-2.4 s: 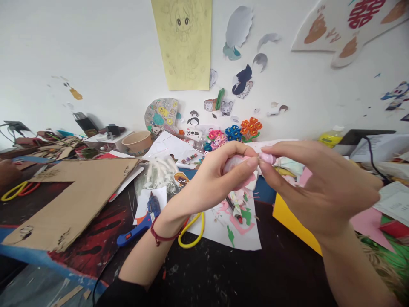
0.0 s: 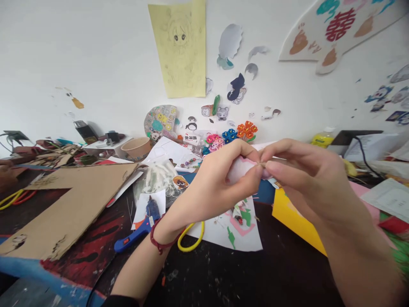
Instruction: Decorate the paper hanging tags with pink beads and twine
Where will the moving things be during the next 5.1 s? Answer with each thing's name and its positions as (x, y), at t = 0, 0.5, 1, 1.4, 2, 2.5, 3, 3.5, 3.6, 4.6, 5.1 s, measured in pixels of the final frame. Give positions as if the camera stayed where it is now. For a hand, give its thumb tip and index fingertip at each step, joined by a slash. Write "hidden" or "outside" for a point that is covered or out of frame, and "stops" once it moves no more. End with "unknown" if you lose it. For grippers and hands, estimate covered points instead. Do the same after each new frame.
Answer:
right hand: (262, 167)/(264, 164) (264, 165)/(266, 166) (263, 173)/(264, 160) (265, 175)/(268, 166) (266, 174)/(271, 162) stops

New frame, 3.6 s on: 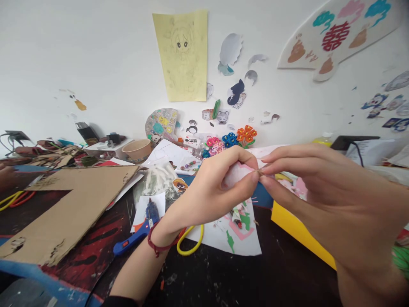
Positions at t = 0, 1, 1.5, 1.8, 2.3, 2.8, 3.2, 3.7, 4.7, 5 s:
pink cartoon cat paper tag with bead and twine loop: (238, 173) (238, 173) (240, 173) (239, 172) (235, 171) (241, 170) (249, 172) (240, 167) (237, 170) (235, 159)
left hand: (263, 181)/(257, 177) (266, 182)/(259, 178) (265, 179)/(260, 178) (268, 180)/(260, 177) (256, 173)/(253, 175) (256, 173)/(254, 177) (253, 172)/(255, 173) (247, 166)/(248, 165) (230, 165)/(247, 163) (240, 161)/(243, 149)
right hand: (265, 179)/(265, 172) (265, 179)/(267, 173) (267, 178)/(267, 167) (264, 182)/(265, 167) (265, 178)/(258, 169) (264, 176)/(262, 174) (259, 177)/(257, 172) (260, 169)/(254, 162) (239, 192)/(237, 186) (236, 183)/(231, 176)

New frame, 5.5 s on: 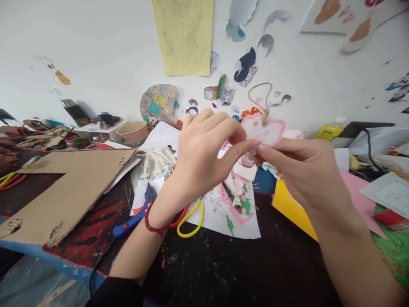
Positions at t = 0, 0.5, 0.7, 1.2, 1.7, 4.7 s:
pink cartoon cat paper tag with bead and twine loop: (263, 131) (284, 126) (282, 126) (272, 129) (279, 131) (280, 132)
left hand: (262, 139)/(242, 147) (280, 156)/(267, 159) (275, 153)/(267, 157) (263, 152)/(258, 158) (260, 149)/(260, 152) (263, 157)/(249, 170)
right hand: (257, 149)/(254, 157) (273, 146)/(270, 152) (274, 147)/(273, 158) (268, 146)/(268, 144) (270, 145)/(271, 140) unknown

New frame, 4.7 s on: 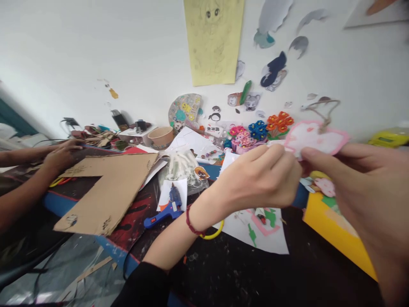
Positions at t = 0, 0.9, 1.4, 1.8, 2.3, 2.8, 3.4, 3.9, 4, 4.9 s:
pink cartoon cat paper tag with bead and twine loop: (314, 141) (320, 138) (312, 142) (317, 141) (291, 131) (306, 152) (294, 125) (296, 125) (295, 126) (301, 150)
left hand: (294, 166)/(277, 178) (304, 166)/(295, 163) (309, 168)/(299, 166) (301, 151)/(292, 152) (290, 141)/(280, 160) (303, 150)/(284, 154) (296, 135)/(276, 142) (296, 136)/(274, 143) (292, 137)/(273, 141) (304, 161)/(284, 175)

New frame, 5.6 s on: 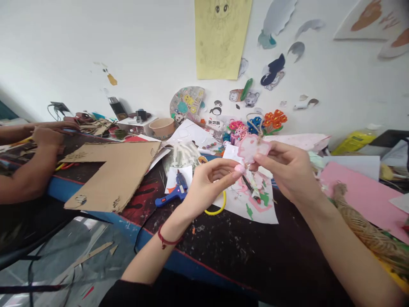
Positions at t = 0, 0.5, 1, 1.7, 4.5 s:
pink cartoon cat paper tag with bead and twine loop: (253, 150) (266, 154) (240, 155) (207, 160) (204, 162)
left hand: (245, 177)/(242, 169) (214, 185)/(215, 171) (175, 198)/(175, 187) (174, 203)/(176, 189) unknown
right hand: (254, 158)/(256, 156) (254, 164)/(256, 164) (236, 160)/(234, 164) (202, 164)/(204, 167) (200, 168)/(202, 175)

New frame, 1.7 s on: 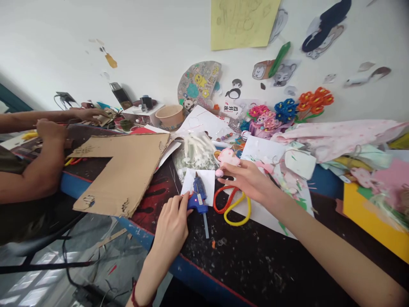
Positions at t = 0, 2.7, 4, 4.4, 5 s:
pink cartoon cat paper tag with bead and twine loop: (229, 159) (236, 171) (237, 173) (238, 175) (248, 161)
blue hot glue gun: (197, 197) hidden hidden hidden (181, 212)
right hand: (223, 165)/(224, 168) (231, 180)/(232, 189) (231, 184)/(232, 191) (230, 188)/(232, 191) (242, 171)/(242, 178)

